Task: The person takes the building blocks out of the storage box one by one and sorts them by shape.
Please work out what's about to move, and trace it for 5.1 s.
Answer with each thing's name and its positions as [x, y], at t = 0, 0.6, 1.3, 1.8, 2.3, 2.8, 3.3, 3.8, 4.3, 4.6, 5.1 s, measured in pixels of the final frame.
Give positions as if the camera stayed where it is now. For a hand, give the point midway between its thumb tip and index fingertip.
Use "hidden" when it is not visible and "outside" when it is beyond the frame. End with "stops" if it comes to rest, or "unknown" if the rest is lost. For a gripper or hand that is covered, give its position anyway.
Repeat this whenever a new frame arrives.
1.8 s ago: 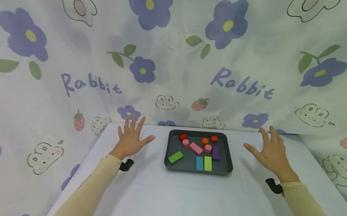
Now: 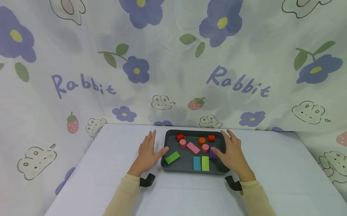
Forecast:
purple rectangular block: [213, 154] [213, 154] [212, 153] [211, 153] [211, 153] [213, 152] [216, 149] [221, 147] [226, 144] [229, 144] [233, 143]
left hand: [155, 140] [160, 145] [166, 152] [167, 154] [166, 155] unknown
right hand: [212, 140] [206, 144] [206, 151] [206, 153] [206, 153] [206, 152] [208, 150] [213, 147] [219, 144] [222, 144] [226, 143]

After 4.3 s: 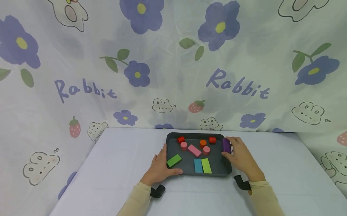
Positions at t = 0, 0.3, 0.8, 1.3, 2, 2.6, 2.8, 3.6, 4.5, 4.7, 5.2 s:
purple rectangular block: [227, 146] [230, 145] [234, 145] [235, 145] [235, 149] stops
right hand: [220, 146] [223, 145] [227, 145] [228, 146] [228, 149] [228, 150] [228, 151] [226, 145] [210, 153] [207, 157] [200, 164]

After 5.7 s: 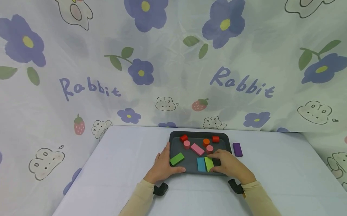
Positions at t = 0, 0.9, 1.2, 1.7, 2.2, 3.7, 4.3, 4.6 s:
lime green rectangular block: [209, 164] [211, 161] [212, 161] [214, 158] [219, 154] [236, 147] [240, 146] [242, 146]
right hand: [204, 164] [203, 163] [203, 162] [206, 159] [211, 156] [229, 148] [233, 147] [235, 147]

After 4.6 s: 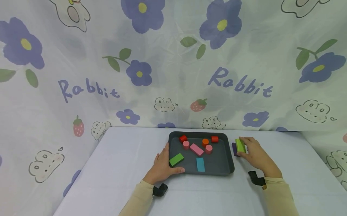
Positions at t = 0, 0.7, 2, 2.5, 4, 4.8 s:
right hand: [234, 147] [238, 148] [240, 150] [240, 150] [219, 146] [204, 154]

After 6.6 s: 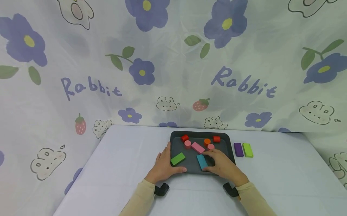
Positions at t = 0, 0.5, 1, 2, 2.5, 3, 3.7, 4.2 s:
blue rectangular block: [202, 162] [202, 163] [203, 161] [205, 159] [208, 157] [214, 153] [224, 149] [231, 147]
right hand: [197, 163] [197, 164] [196, 163] [198, 161] [201, 159] [207, 155] [218, 150] [226, 148]

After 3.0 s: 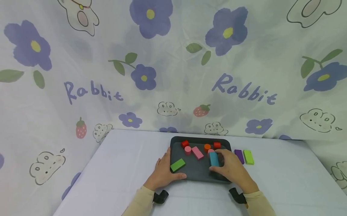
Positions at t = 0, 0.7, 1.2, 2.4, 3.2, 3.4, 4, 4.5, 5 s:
blue rectangular block: [214, 159] [225, 155] [232, 153] [251, 152] [258, 154] [260, 154] [259, 155] stops
right hand: [208, 161] [219, 156] [226, 154] [245, 154] [253, 155] stops

